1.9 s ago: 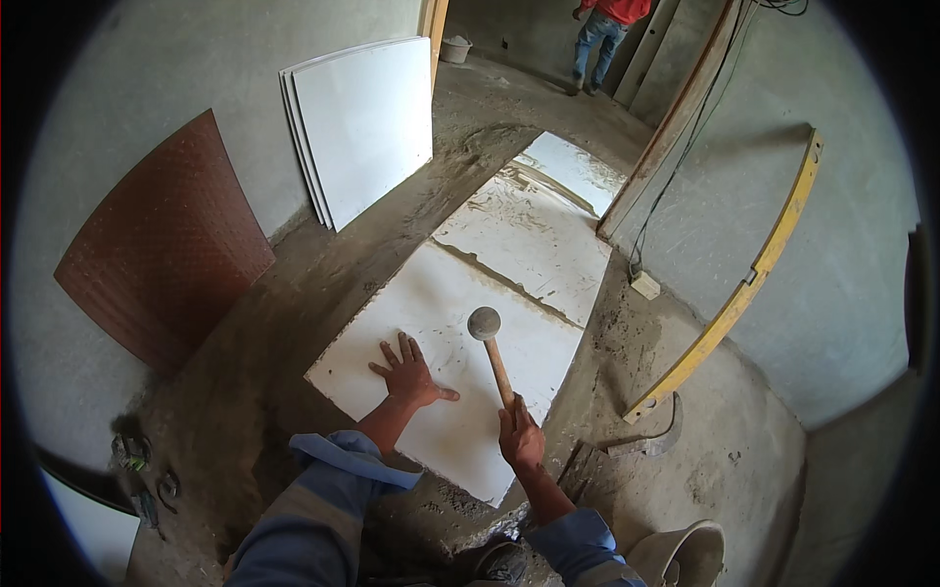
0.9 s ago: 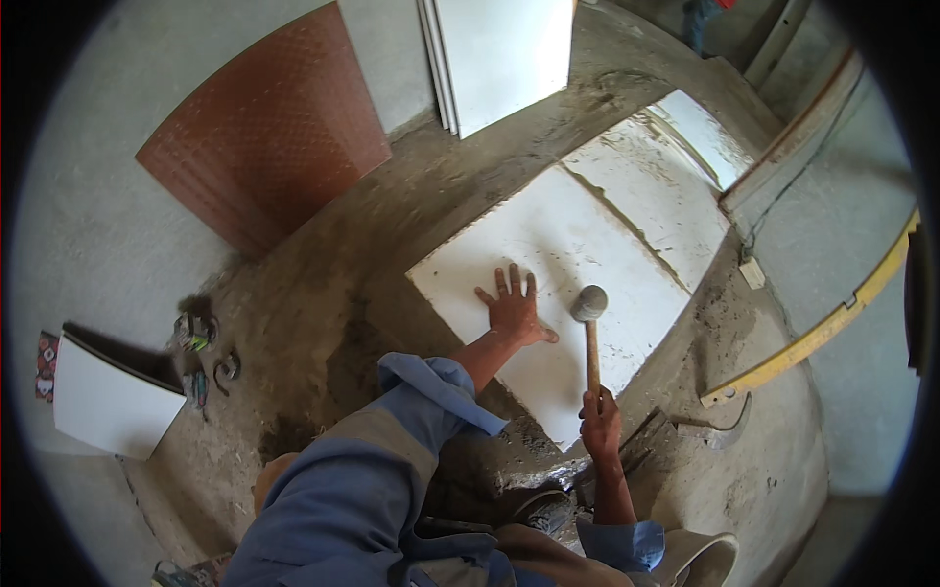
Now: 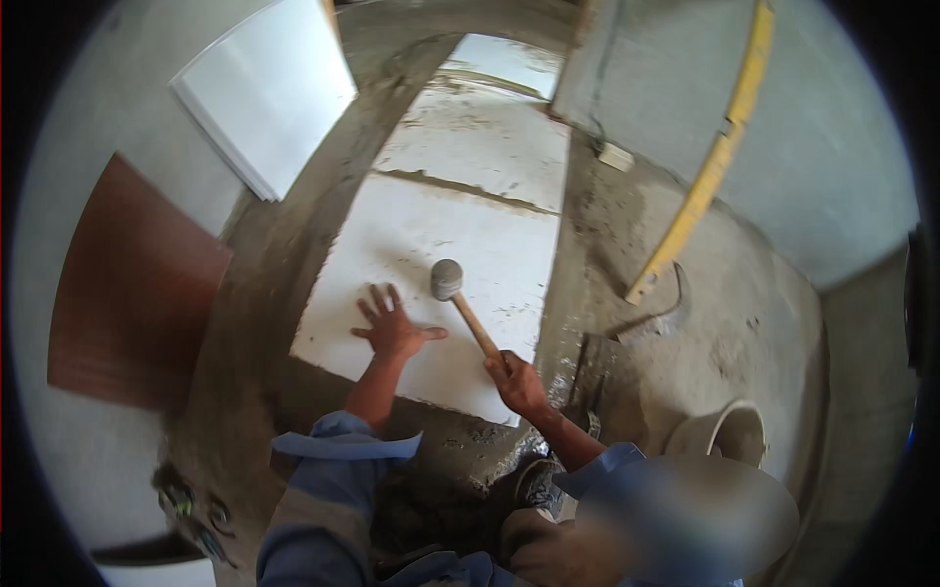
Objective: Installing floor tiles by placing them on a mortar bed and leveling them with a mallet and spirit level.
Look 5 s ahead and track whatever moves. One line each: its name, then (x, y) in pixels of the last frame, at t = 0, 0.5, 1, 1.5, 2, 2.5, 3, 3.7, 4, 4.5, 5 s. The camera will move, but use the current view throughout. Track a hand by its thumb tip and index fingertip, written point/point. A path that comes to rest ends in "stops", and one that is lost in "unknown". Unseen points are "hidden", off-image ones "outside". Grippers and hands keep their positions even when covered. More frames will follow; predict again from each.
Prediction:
rubber mallet with wooden handle: (468, 314) (488, 347) (525, 322) (533, 289) (551, 296) (533, 325) (496, 320) (474, 293) (496, 304) (662, 349) (515, 298)
left hand: (444, 336)/(387, 285) (442, 339)/(387, 287) (439, 339)/(385, 285) (440, 339)/(386, 284) (447, 336)/(386, 286) (444, 336)/(392, 282) (437, 342)/(404, 280) (440, 344)/(407, 280) (433, 345)/(401, 281) stops
right hand: (487, 362)/(497, 364) (514, 394)/(519, 381) (542, 372)/(544, 365) (546, 335)/(550, 344) (550, 343)/(557, 353) (544, 377)/(547, 386) (515, 367)/(523, 369) (497, 341)/(507, 346) (524, 347)/(530, 361) (637, 381)/(630, 400) (530, 346)/(541, 351)

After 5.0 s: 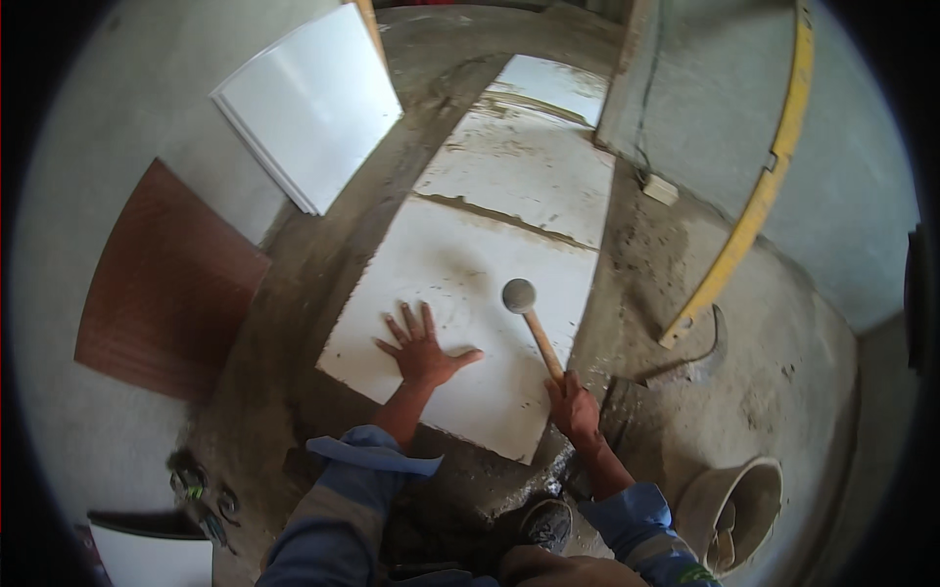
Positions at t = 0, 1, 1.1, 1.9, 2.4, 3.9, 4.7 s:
rubber mallet with wooden handle: (538, 332) (570, 324) (568, 327) (497, 272) (505, 280) (706, 415) (706, 415)
yellow spirit level: (771, 173) (771, 173) (771, 173) (771, 173) (771, 173) (775, 219) (566, 308)
right hand: (549, 382)/(561, 386) (571, 380)/(584, 384) (569, 382)/(581, 385) (512, 321)/(530, 326) (522, 331)/(536, 331) (686, 339)/(693, 326) (508, 453)/(517, 442)

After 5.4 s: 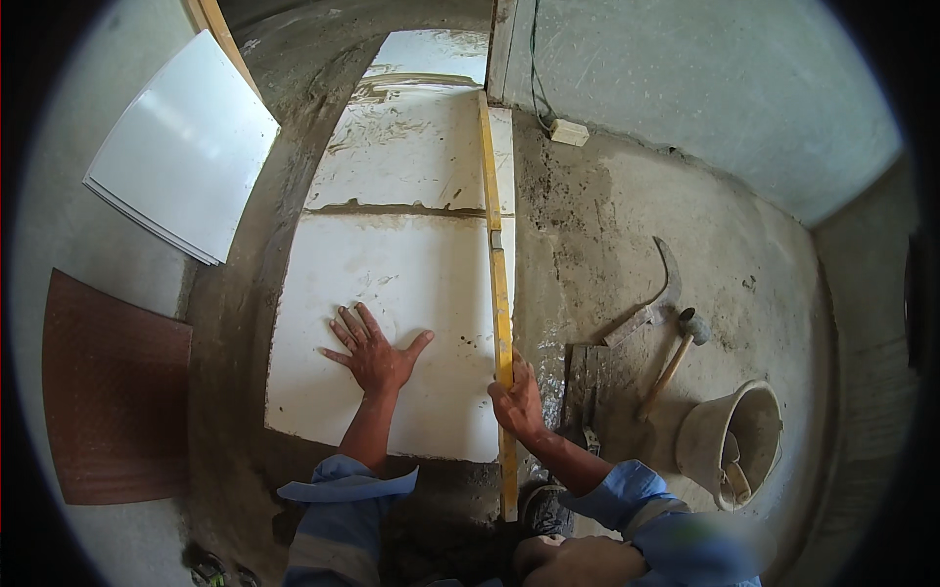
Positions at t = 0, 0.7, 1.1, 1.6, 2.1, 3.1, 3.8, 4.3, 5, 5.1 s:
rubber mallet with wooden handle: (676, 361) (676, 361) (676, 361) (676, 361) (676, 361) (676, 361) (676, 361) (676, 361) (701, 368) (719, 375)
yellow spirit level: (496, 249) (501, 275) stops
right hand: (495, 387)/(503, 353) (495, 422)/(513, 383) (488, 419)/(510, 381) (601, 285)/(612, 279) (630, 253)/(646, 249) (632, 254)/(650, 246) (632, 253)/(649, 245) (646, 327)/(676, 315) (690, 391)/(688, 397) (706, 405)/(700, 413)

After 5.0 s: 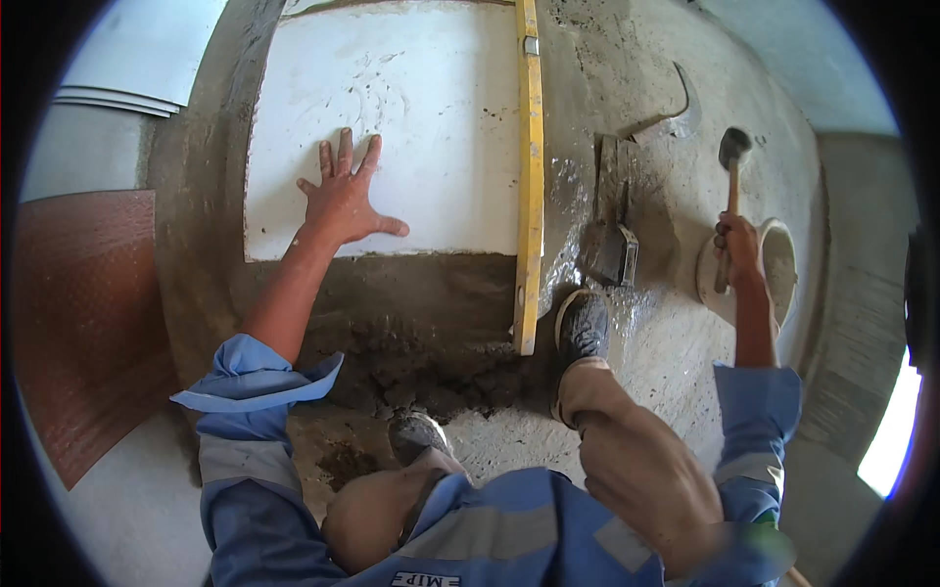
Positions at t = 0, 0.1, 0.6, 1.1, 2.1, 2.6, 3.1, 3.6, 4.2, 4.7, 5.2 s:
rubber mallet with wooden handle: (733, 194) (766, 193) (564, 214) (463, 248) (579, 214) (605, 246) (624, 271) (624, 271) (624, 271) (556, 136) (417, 87)
rectangular steel trowel: (613, 213) (613, 213) (613, 213) (613, 213) (613, 213) (613, 213) (616, 82) (620, 73) (687, 231) stops
left hand: (400, 235)/(377, 139) (407, 224)/(379, 134) (397, 239)/(387, 141) (397, 237)/(380, 142) (399, 233)/(374, 140) (412, 189)/(365, 123) unknown
right hand: (723, 213)/(719, 219) (756, 218)/(747, 228) (561, 315)/(542, 318) (462, 311)/(475, 315) (548, 288)/(542, 293) (642, 247)/(661, 252) (603, 81)/(605, 115) (604, 60)/(608, 98) (634, 274)/(660, 270) (538, 191)/(537, 201) (593, 147)/(609, 134)

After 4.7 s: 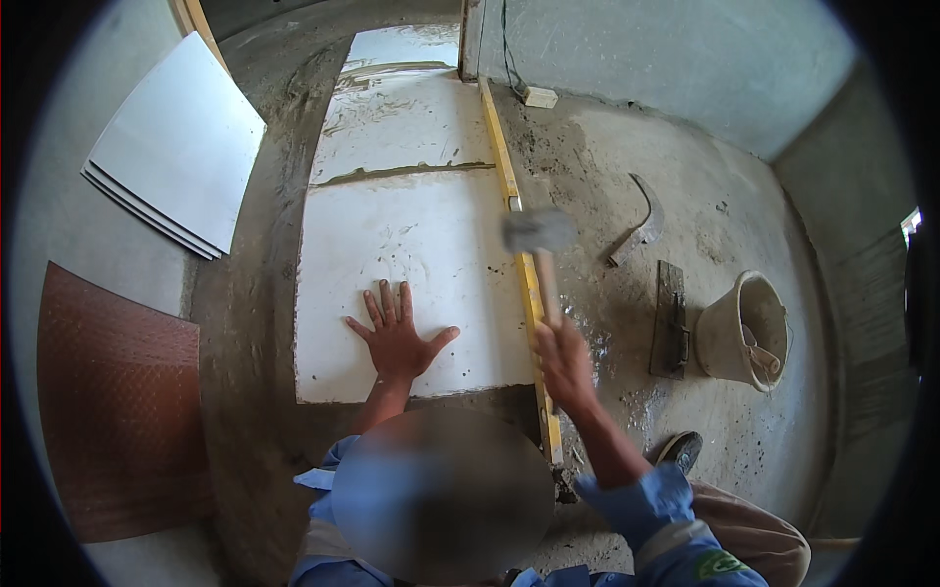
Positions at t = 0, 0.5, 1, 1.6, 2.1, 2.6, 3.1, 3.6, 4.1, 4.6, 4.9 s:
rubber mallet with wooden handle: (546, 279) (433, 254) stops
rectangular steel trowel: (671, 320) (671, 320) (671, 312) (553, 201) (585, 329) (609, 467) (641, 398) (400, 345) (323, 210) (306, 178) (282, 258)
left hand: (454, 334)/(399, 284) (458, 337)/(402, 284) (446, 337)/(402, 270) (449, 342)/(404, 271) (446, 336)/(403, 267) (442, 332)/(400, 265) (445, 333)/(406, 269) (317, 424)/(284, 387) (262, 495)/(237, 494) (267, 489)/(238, 487) (267, 488)/(240, 488)
right hand: (540, 326)/(542, 335) (577, 278)/(588, 264) (667, 317)/(668, 318) (541, 201)/(549, 215) (584, 370)/(573, 349) (595, 489)/(609, 488) (644, 427)/(650, 434) (432, 354)/(458, 359) (324, 204)/(344, 187) (299, 190)/(305, 174) (279, 263)/(285, 251)

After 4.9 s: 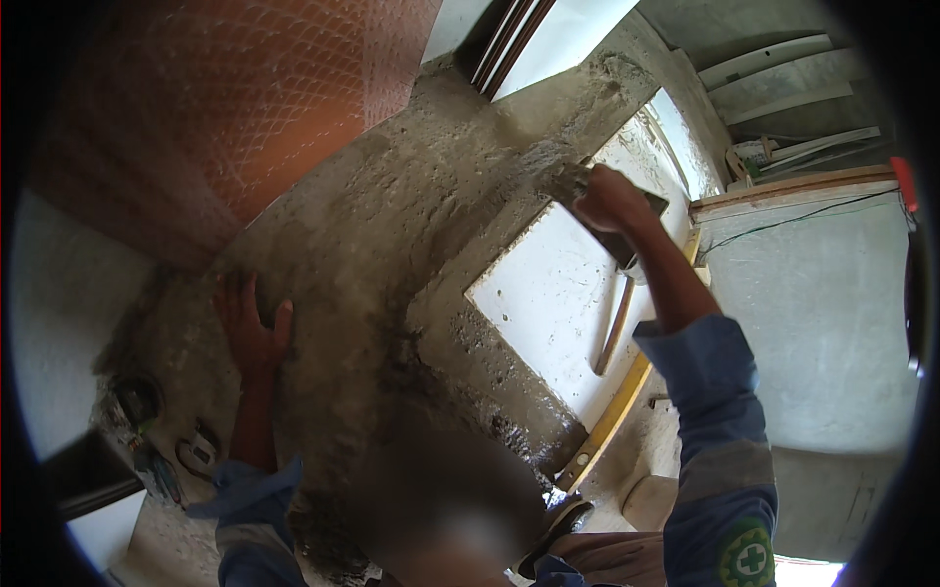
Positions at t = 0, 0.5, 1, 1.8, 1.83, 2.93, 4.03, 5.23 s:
yellow spirit level: (640, 371) (640, 371) (640, 371) (640, 371) (640, 371) (673, 333) (688, 290) (688, 290)
rectangular steel trowel: (607, 210) (532, 326) (553, 320) (620, 413) (621, 410) (582, 379) (581, 342) (566, 348)
left hand: (286, 304)/(251, 273) (289, 291)/(254, 264) (287, 284)/(252, 259) (281, 281)/(248, 256) (279, 280)/(245, 255) (555, 477)/(563, 471) (529, 327)/(527, 314) (487, 295)/(521, 268)
right hand: (586, 200)/(584, 192) (515, 350)/(528, 337) (558, 381)/(565, 360) (625, 450)/(621, 438) (625, 452)/(622, 442) (579, 432)/(590, 413) (588, 392)/(586, 369) (581, 391)/(579, 378)

